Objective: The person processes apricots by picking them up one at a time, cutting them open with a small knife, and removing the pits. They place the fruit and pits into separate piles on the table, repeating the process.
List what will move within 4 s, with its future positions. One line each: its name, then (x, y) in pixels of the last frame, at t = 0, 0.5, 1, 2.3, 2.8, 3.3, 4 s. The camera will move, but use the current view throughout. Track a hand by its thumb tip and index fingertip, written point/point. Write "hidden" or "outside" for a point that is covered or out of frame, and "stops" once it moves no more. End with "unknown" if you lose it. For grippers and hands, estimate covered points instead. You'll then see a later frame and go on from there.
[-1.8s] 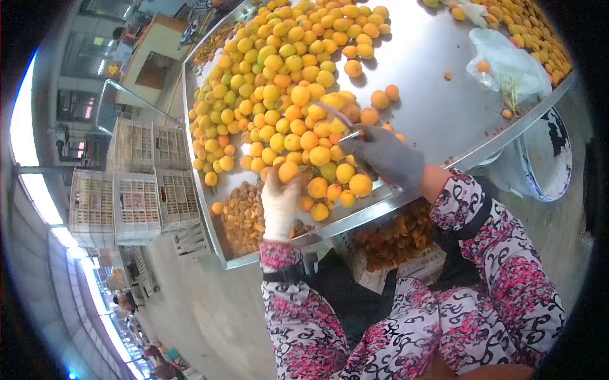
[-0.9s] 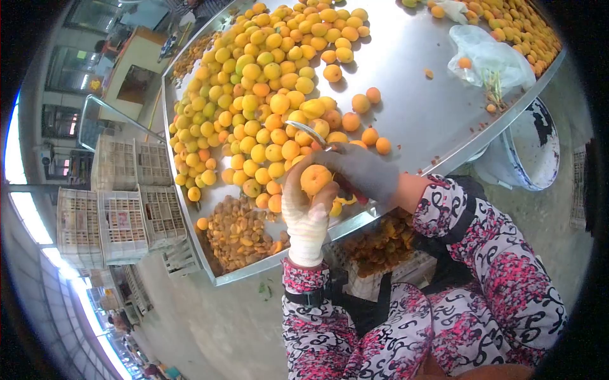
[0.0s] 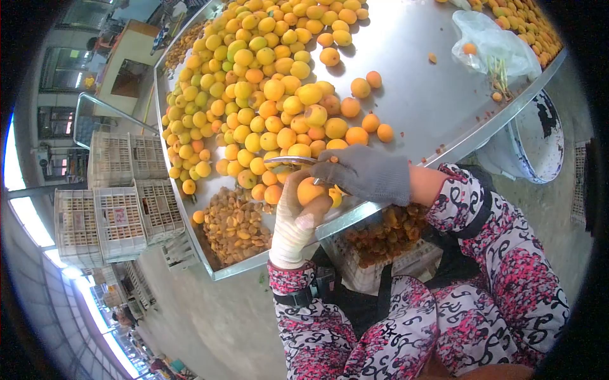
curved knife with red handle: (314, 162) (313, 171) (317, 172) (313, 172) (315, 171) (319, 151) (328, 129)
orange apricot: (310, 192) (308, 192) (276, 183) (277, 164) (289, 164) (260, 175) (316, 159)
left hand: (326, 202)/(315, 172) (332, 198)/(320, 173) (289, 189)/(272, 158) (270, 173)/(287, 153) (283, 167)/(283, 150) (268, 172)/(255, 158) (333, 172)/(303, 138)
right hand: (318, 175)/(319, 175) (313, 183)/(328, 174) (318, 188)/(327, 176) (306, 190)/(319, 182) (310, 186)/(321, 175) (307, 176)/(309, 170) (303, 142)/(318, 142)

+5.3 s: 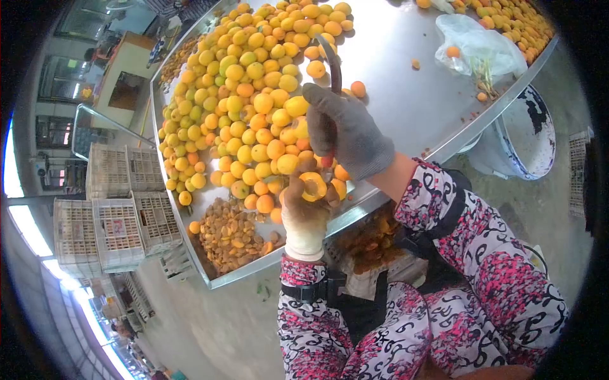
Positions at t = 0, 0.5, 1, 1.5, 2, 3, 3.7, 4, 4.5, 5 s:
curved knife with red handle: (336, 93) (346, 98) (356, 91) (354, 93) (294, 203) (304, 167) (314, 147) (311, 156) (315, 148) (312, 156)
sprig of green leaves: hidden hidden hidden hidden hidden hidden (264, 185) (264, 185) (264, 185) (294, 186)
left hand: (290, 179)/(308, 161) (304, 171)/(317, 160) (302, 170)/(321, 156) (324, 181)/(323, 155) (296, 194)/(296, 179) (304, 177)/(299, 158) (275, 199)/(262, 187) (281, 180)/(262, 176) (248, 187)/(250, 181) (280, 183)/(273, 176)
right hand: (306, 101)/(318, 129) (306, 105)/(313, 128) (330, 82)/(344, 114) (336, 76)/(353, 114) (275, 204)/(293, 190) (308, 176)/(307, 164) (300, 169)/(314, 155) (303, 174)/(314, 162) (304, 170)/(320, 155) (302, 174)/(319, 160)

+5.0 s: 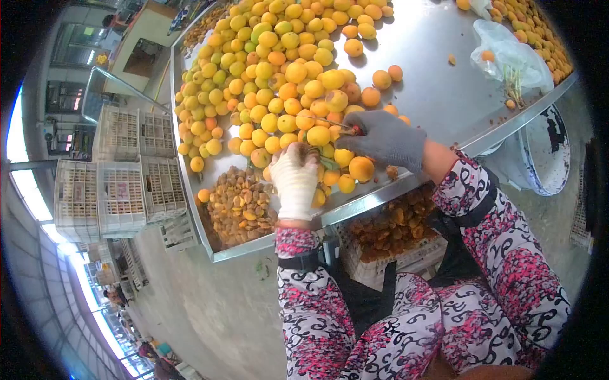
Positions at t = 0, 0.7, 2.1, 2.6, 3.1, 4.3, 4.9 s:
curved knife with red handle: (349, 128) (346, 131) (353, 118) (350, 119) (352, 127) (348, 111) (349, 140)
orange apricot: (322, 167) (336, 161) (339, 149) (330, 150) (336, 162) (334, 147) (298, 155)
sprig of green leaves: (322, 160) (308, 147) hidden hidden hidden hidden hidden
left hand: (306, 156)/(300, 147) (293, 152)/(296, 139) (352, 164)/(322, 130) (346, 158)/(321, 132) (350, 172)/(339, 140) (338, 156)/(334, 131) (308, 168)/(307, 151)
right hand: (338, 145)/(354, 135) (331, 138)/(330, 154) (345, 132)/(331, 132) (339, 138)/(342, 138) (347, 149)/(352, 144) (339, 123)/(339, 119) (346, 158)/(350, 147)

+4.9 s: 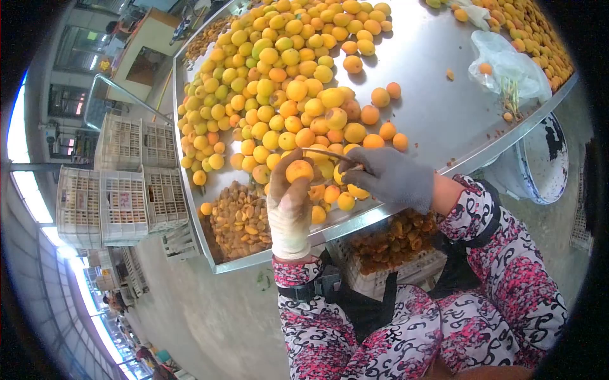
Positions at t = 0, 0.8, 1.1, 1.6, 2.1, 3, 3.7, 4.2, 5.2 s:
curved knife with red handle: (348, 161) (348, 174) (348, 176) (339, 177) (341, 167) (343, 172) (329, 174) (361, 149) (365, 133)
orange apricot: (300, 173) (300, 170) (302, 171) (308, 161) (313, 156) (314, 166) (328, 168) (337, 170) (328, 191)
left hand: (309, 187)/(308, 172) (304, 180)/(295, 150) (306, 179)/(297, 150) (323, 173)/(318, 156) (341, 173)/(322, 148) (325, 173)/(307, 152) (323, 173)/(313, 161) (347, 178)/(325, 153) (309, 192)/(332, 163)
right hand: (346, 179)/(350, 167) (344, 190)/(354, 180) (344, 190)/(358, 181) (329, 188)/(340, 182) (332, 186)/(331, 170) (335, 186)/(339, 174) (321, 197)/(315, 176) (355, 175)/(347, 167) (350, 156)/(348, 155)

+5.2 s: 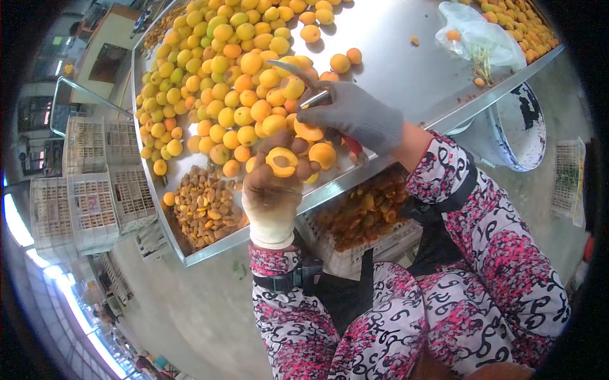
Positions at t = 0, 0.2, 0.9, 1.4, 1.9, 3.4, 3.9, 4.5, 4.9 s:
curved knife with red handle: (319, 93) (308, 112) (341, 48) (330, 71) (326, 61) (297, 100) (296, 107) (307, 145) (313, 145)
orange apricot: (282, 161) (270, 166) (315, 159) (320, 158) (312, 157) hidden hidden hidden hidden
large yellow apricot: (322, 156) hidden hidden hidden hidden (281, 143) (266, 133) (255, 159) (255, 160)
left hand: (258, 163)/(285, 131) (242, 161)/(272, 138) (321, 150)/(304, 138) (337, 153)/(314, 129) (308, 138)/(312, 132) (292, 156)/(271, 124) (284, 142)/(251, 113) (261, 171)/(247, 138) (263, 172)/(251, 137)
right hand: (302, 119)/(302, 120) (296, 150)/(303, 142) (299, 50)/(299, 59) (280, 86)/(285, 87) (291, 76)/(297, 96) (278, 121)/(297, 122) (284, 117)/(290, 138) (304, 159)/(312, 153) (307, 160)/(317, 155)

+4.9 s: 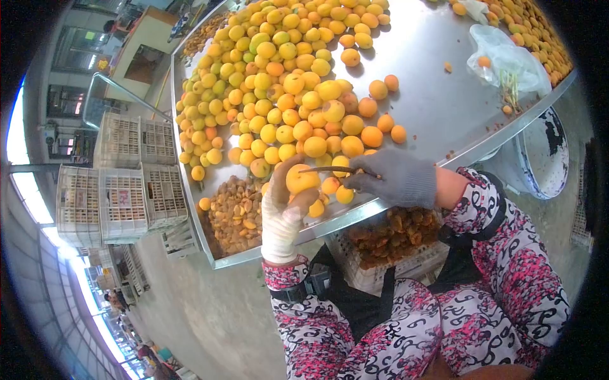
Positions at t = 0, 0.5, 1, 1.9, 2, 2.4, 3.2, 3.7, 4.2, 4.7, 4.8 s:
curved knife with red handle: (354, 171) (358, 172) (345, 167) (342, 167) (339, 167) (331, 172) (346, 125) (339, 116) (327, 140) (354, 112) (357, 106)
large yellow apricot: (302, 180) (309, 180) (306, 161) (306, 157) (305, 159) (311, 160) (339, 163) (326, 145) (330, 158) (333, 170) (344, 184)
left hand: (310, 192)/(298, 159) (318, 197)/(308, 162) (311, 167)/(305, 144) (302, 158)/(309, 142) (301, 161)/(306, 143) (298, 161)/(310, 149) (350, 168)/(323, 141) (328, 153)/(321, 130) (323, 147)/(343, 132) (307, 159)/(339, 157) (333, 174)/(355, 173)
right hand: (349, 185)/(357, 179) (355, 187)/(367, 177) (336, 178)/(342, 172) (331, 176)/(342, 171) (329, 178)/(340, 172) (323, 181)/(329, 176) (329, 139)/(326, 144) (310, 119)/(322, 130) (317, 144)/(333, 140) (335, 122)/(336, 134) (340, 118)/(339, 129)

